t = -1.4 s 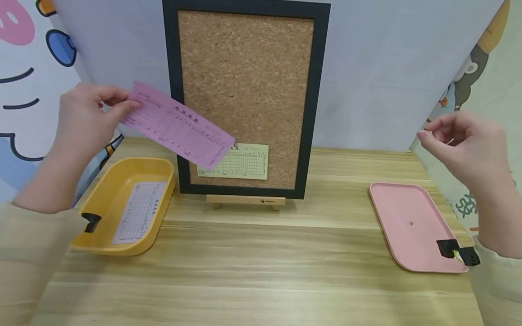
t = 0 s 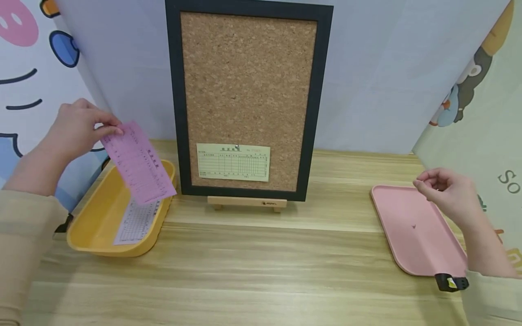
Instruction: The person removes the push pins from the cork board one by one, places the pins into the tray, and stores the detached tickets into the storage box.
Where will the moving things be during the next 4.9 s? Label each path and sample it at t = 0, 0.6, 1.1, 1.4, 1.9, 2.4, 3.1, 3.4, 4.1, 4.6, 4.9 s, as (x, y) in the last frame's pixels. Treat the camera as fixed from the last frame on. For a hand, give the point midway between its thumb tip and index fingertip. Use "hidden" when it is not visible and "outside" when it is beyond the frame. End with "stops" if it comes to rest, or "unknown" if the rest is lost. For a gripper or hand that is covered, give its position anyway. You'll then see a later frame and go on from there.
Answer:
pink paper ticket: (139, 163) (130, 189) (131, 208) (133, 211) (134, 212) (135, 212) (133, 218) stops
small metal push pin: (414, 181) (410, 195) (406, 210) (406, 216) (404, 220) stops
left hand: (126, 133) (128, 155) (135, 176) (141, 181) (146, 185) (148, 182) (161, 160) (166, 158) (181, 157) (192, 150) (197, 148)
right hand: (404, 183) (399, 195) (394, 207) (394, 213) (393, 217) (393, 216) (390, 197) (384, 193) (367, 177) (344, 168) (328, 161)

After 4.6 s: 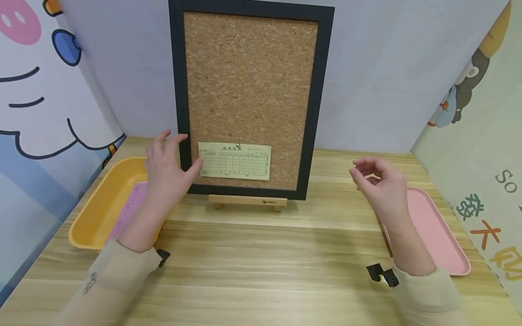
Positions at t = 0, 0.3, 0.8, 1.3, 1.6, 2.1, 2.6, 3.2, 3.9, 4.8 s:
left hand: (194, 148) (198, 146) (203, 143) (206, 147) (207, 148) (208, 152) (204, 154) stops
right hand: (344, 167) (329, 160) (296, 156) (260, 158) (250, 154) (244, 148) stops

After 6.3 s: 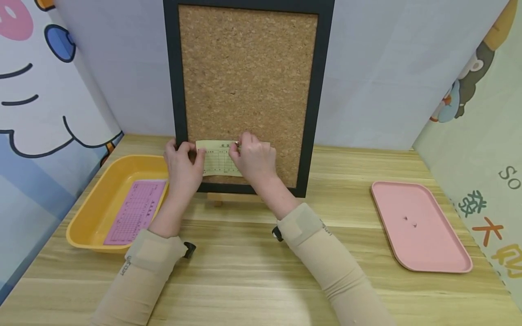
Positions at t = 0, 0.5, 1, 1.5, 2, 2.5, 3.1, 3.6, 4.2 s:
yellow paper ticket: (231, 159) (230, 160) (230, 159) (231, 159) (228, 157) (220, 150) (213, 149) (193, 149) (160, 154)
small metal push pin: (237, 143) (237, 143) (237, 143) (238, 143) (244, 146) (263, 140) (302, 135) (342, 135) (390, 145)
left hand: (201, 152) (201, 152) (201, 152) (201, 152) (196, 150) (189, 142) (184, 133) (168, 122) (147, 121)
right hand: (238, 146) (239, 147) (239, 147) (238, 147) (244, 148) (263, 142) (301, 138) (339, 139) (383, 148)

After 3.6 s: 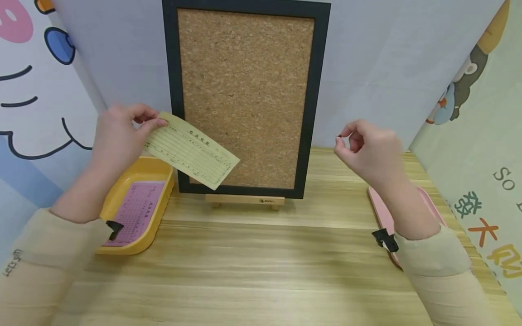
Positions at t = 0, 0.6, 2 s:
yellow paper ticket: (191, 150) (158, 156) (130, 194)
small metal push pin: (338, 137) (385, 146) (403, 188)
left hand: (166, 124) (146, 123) (140, 163)
right hand: (336, 140) (379, 149) (394, 191)

